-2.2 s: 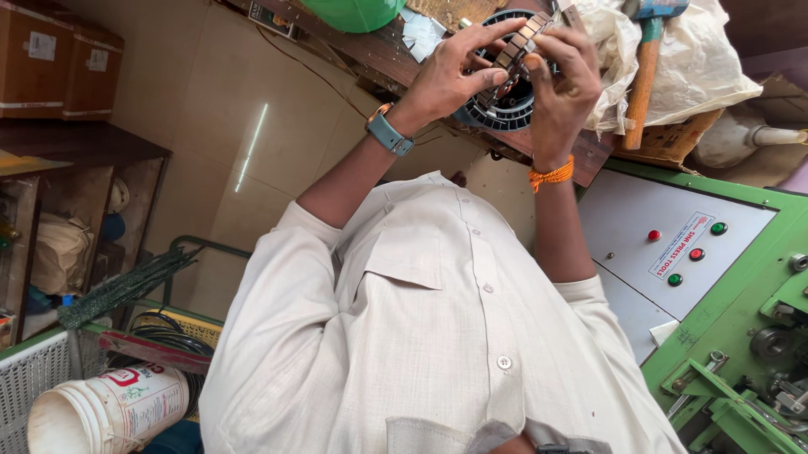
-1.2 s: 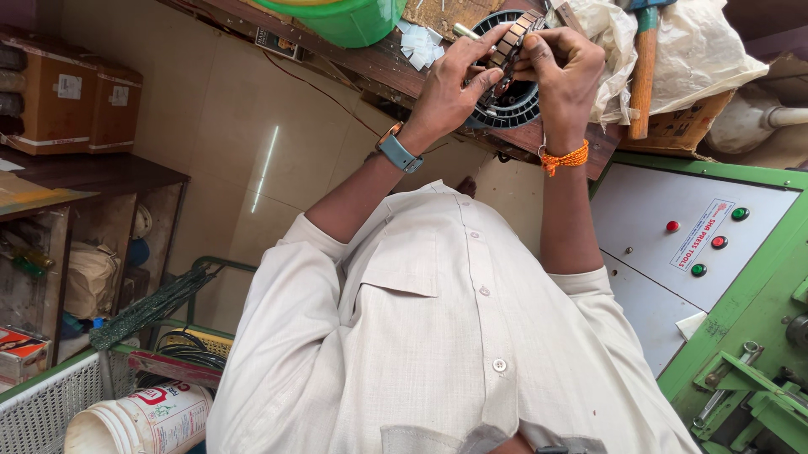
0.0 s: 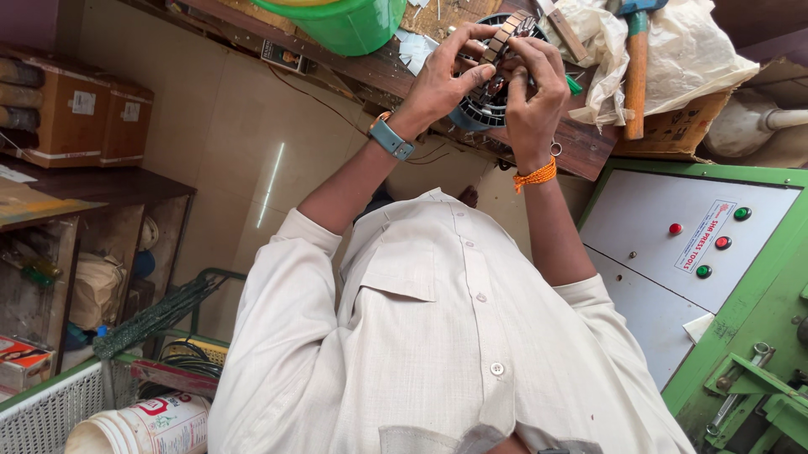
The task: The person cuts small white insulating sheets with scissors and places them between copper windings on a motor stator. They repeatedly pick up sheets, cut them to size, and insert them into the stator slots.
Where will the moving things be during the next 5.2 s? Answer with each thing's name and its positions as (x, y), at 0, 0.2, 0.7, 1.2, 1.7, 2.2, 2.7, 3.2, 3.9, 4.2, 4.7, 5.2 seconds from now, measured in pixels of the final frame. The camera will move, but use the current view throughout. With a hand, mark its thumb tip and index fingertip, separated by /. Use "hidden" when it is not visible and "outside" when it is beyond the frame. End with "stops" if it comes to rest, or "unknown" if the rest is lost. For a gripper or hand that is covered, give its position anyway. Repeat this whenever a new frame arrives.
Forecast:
motor stator with copper windings and shaft: (502, 44) (504, 43) (498, 67) stops
steel scissors: (553, 141) (553, 141) (553, 141) (553, 141) (553, 141) (553, 141) (553, 141) (553, 141) (543, 134) (544, 146) (555, 156) (516, 156)
small white insulating sheet: hidden hidden hidden hidden hidden hidden hidden (393, 72) (372, 74) (399, 69) (496, 118) (501, 109)
left hand: (493, 72)/(494, 29) (490, 73)/(493, 23) (434, 68)/(432, 58) (403, 55)/(416, 21) (406, 41)/(404, 9) (410, 50)/(400, 34) (397, 49)/(407, 34) (400, 66)/(395, 54) (386, 67)/(384, 67) (395, 68)/(402, 58) (490, 116)/(497, 97) (497, 111)/(512, 98)
right hand: (521, 67)/(511, 38) (516, 71)/(515, 39) (554, 110)/(549, 101) (565, 198)/(557, 190) (554, 198)/(545, 190) (545, 193)/(535, 186) (542, 191)/(533, 185) (545, 179)/(536, 172) (536, 155)/(551, 138) (543, 171)/(569, 144) (516, 205)/(508, 172) (495, 231)/(472, 196)

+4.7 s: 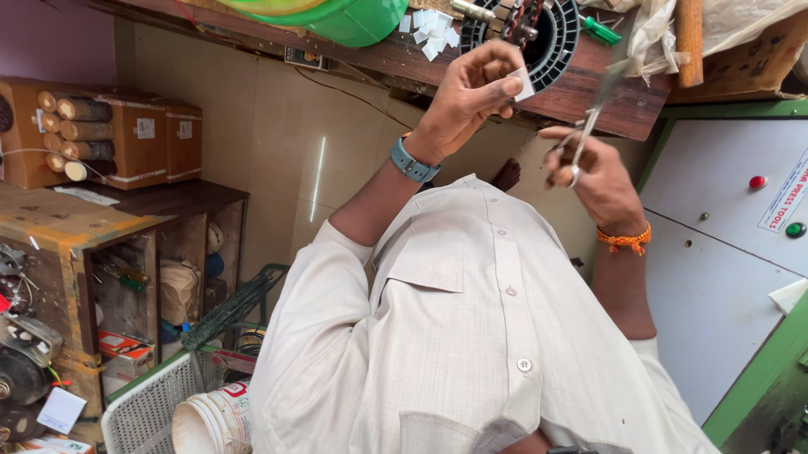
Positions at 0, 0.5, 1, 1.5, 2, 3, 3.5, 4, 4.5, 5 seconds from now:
steel scissors: (591, 120) (539, 130) (527, 129) (526, 134) (531, 151) (640, 108) (634, 92) (518, 128) (509, 121) (511, 126)
small white insulating sheet: (521, 84) (525, 73) (513, 73) (511, 82) (513, 108) (543, 116) (525, 98) (504, 78) (495, 71) (497, 77)
left hand: (514, 83)/(520, 60) (521, 76)/(537, 58) (509, 76)/(524, 64) (501, 73)/(515, 68) (503, 97)/(510, 97) (549, 113)/(546, 94) (537, 114)/(550, 102) (500, 76)/outside (487, 65)/(502, 55) (488, 68)/(504, 62)
right hand: (558, 176)/(545, 139) (534, 209)/(507, 173) (521, 208)/(505, 182) (531, 211)/(517, 186) (546, 222)/(540, 206) (550, 117)/(566, 106) (540, 98)/(563, 88) (525, 205)/(487, 174) (513, 200)/(487, 164) (515, 200)/(496, 169)

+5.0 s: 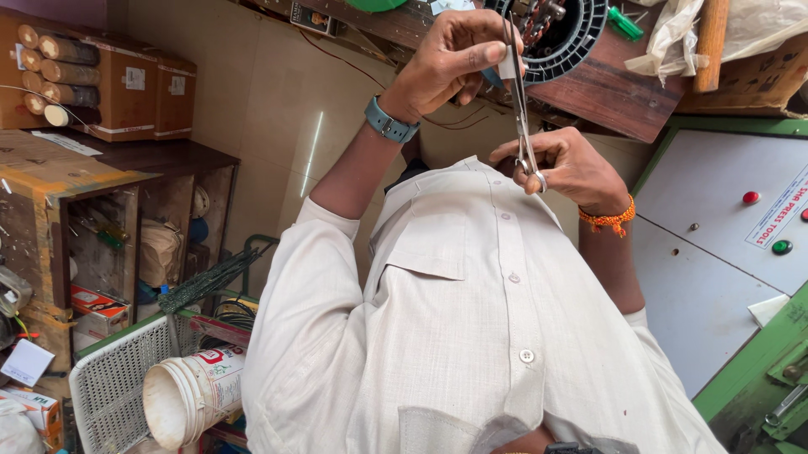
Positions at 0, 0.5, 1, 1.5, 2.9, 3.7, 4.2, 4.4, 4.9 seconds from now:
steel scissors: (521, 113) (521, 121) (644, 69) (664, 72) (560, 86) (585, 93) (592, 110) (592, 110) (595, 117)
small white insulating sheet: (509, 63) (507, 82) (523, 65) (558, 80) (571, 11) (608, 28) (617, 47) (618, 47) (623, 52)
left hand: (501, 53)/(517, 49) (502, 69)/(511, 70) (512, 67)/(516, 55) (551, 89)/(565, 68) (565, 6)/outside (601, 22)/(612, 12) (614, 39)/(623, 33) (615, 40)/(621, 35) (621, 45)/(627, 37)
right hand: (516, 192)/(498, 159) (521, 200)/(514, 179) (578, 111)/(573, 76) (563, 83)/(584, 68) (527, 142)/(526, 107) (535, 157)/(543, 120) (542, 176)/(547, 132) (539, 175)/(547, 132) (540, 182)/(547, 140)

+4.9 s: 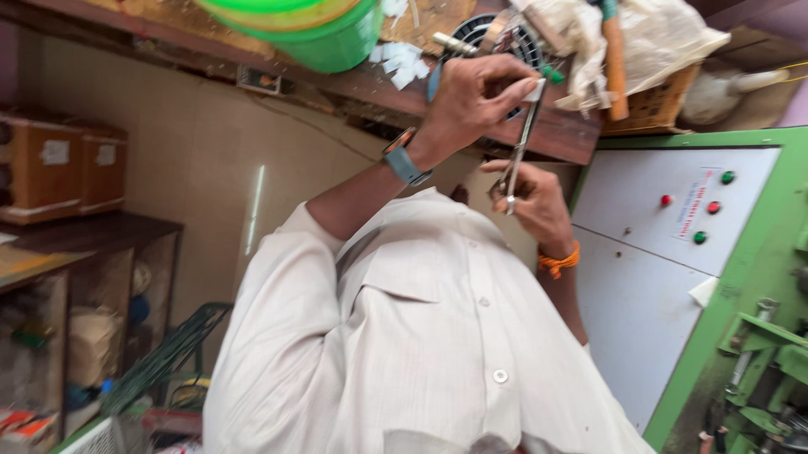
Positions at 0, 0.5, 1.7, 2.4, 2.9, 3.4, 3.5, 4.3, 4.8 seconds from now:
steel scissors: (521, 146) (525, 151) (529, 109) (543, 105) stops
small white insulating sheet: (534, 90) (533, 93) (462, 124) (480, 128) (472, 142) (470, 97) (464, 100) (480, 137) (470, 136)
left hand: (531, 83)/(534, 77) (534, 79)/(537, 77) (456, 123)/(456, 119) (474, 130)/(468, 108) (471, 145)/(466, 138) (462, 102)/(456, 105) (458, 105)/(452, 109) (467, 152)/(480, 144) (473, 140)/(460, 142)
right hand: (485, 210)/(483, 171) (492, 211)/(491, 183) (534, 129)/(544, 117) (480, 129)/(485, 125) (472, 149)/(480, 144) (474, 91)/(486, 84) (471, 95)/(482, 84) (484, 138)/(492, 136) (469, 146)/(477, 133)

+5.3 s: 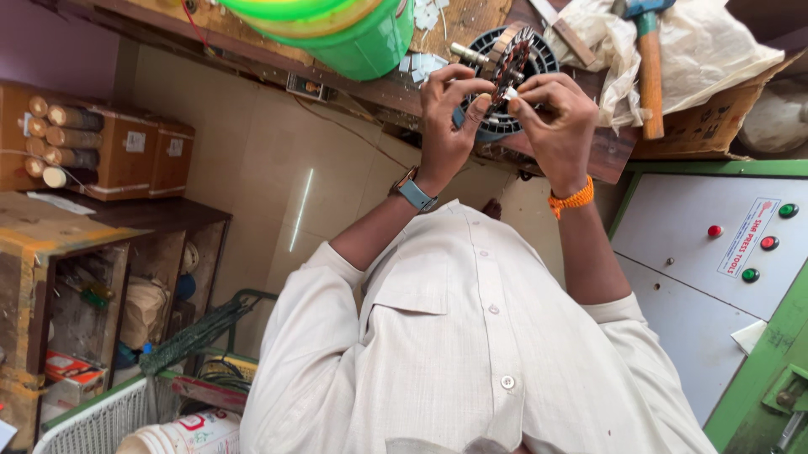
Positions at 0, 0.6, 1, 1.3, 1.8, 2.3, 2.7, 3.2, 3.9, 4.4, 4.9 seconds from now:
motor stator with copper windings and shaft: (508, 63) (503, 58) (503, 62) (509, 62) (506, 62) (528, 69) (521, 101) (493, 112) (481, 109) (477, 68) (481, 62)
small white insulating sheet: (510, 93) (513, 55) (516, 56) (518, 57) hidden hidden hidden hidden hidden hidden hidden
left hand: (488, 99)/(487, 86) (502, 82)/(497, 43) (504, 87)/(499, 43) (506, 89)/(499, 42) (506, 97)/(499, 47) (505, 100)/(522, 48) (528, 128)/(522, 93) (509, 141)/(495, 129) (497, 156)/(483, 141) (483, 91)/(462, 76) (484, 79)/(462, 64)
right hand: (514, 99)/(519, 97) (517, 56)/(520, 61) (511, 55)/(516, 50) (524, 64)/(533, 51) (516, 65)/(519, 61) (550, 64)/(549, 36) (544, 100)/(552, 76) (519, 122)/(526, 108) (516, 127)/(521, 107) (499, 80)/(506, 55) (493, 71)/(502, 34)

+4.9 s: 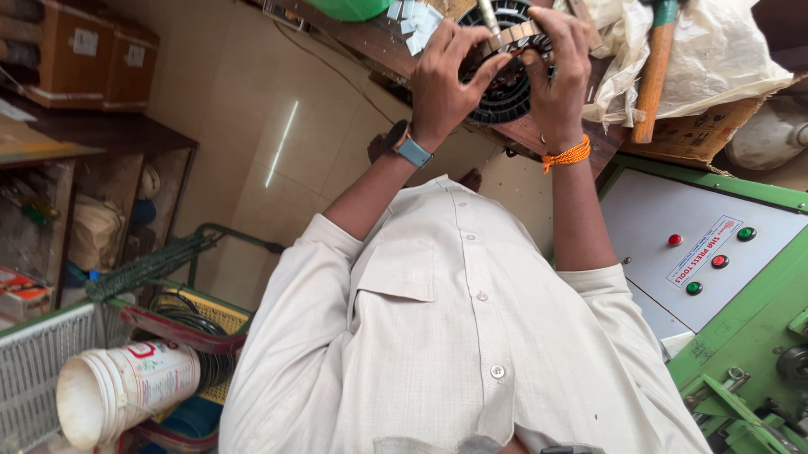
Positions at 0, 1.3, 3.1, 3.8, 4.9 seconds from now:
motor stator with copper windings and shaft: (513, 42) (527, 41) (527, 59) (520, 59) (512, 61)
left hand: (509, 55)/(489, 34) (525, 59)/(517, 19) unknown
right hand: (519, 46)/(536, 7) (577, 95)/(573, 86) (558, 80)/(566, 57) (536, 79)/(551, 60) (527, 76)/(539, 56)

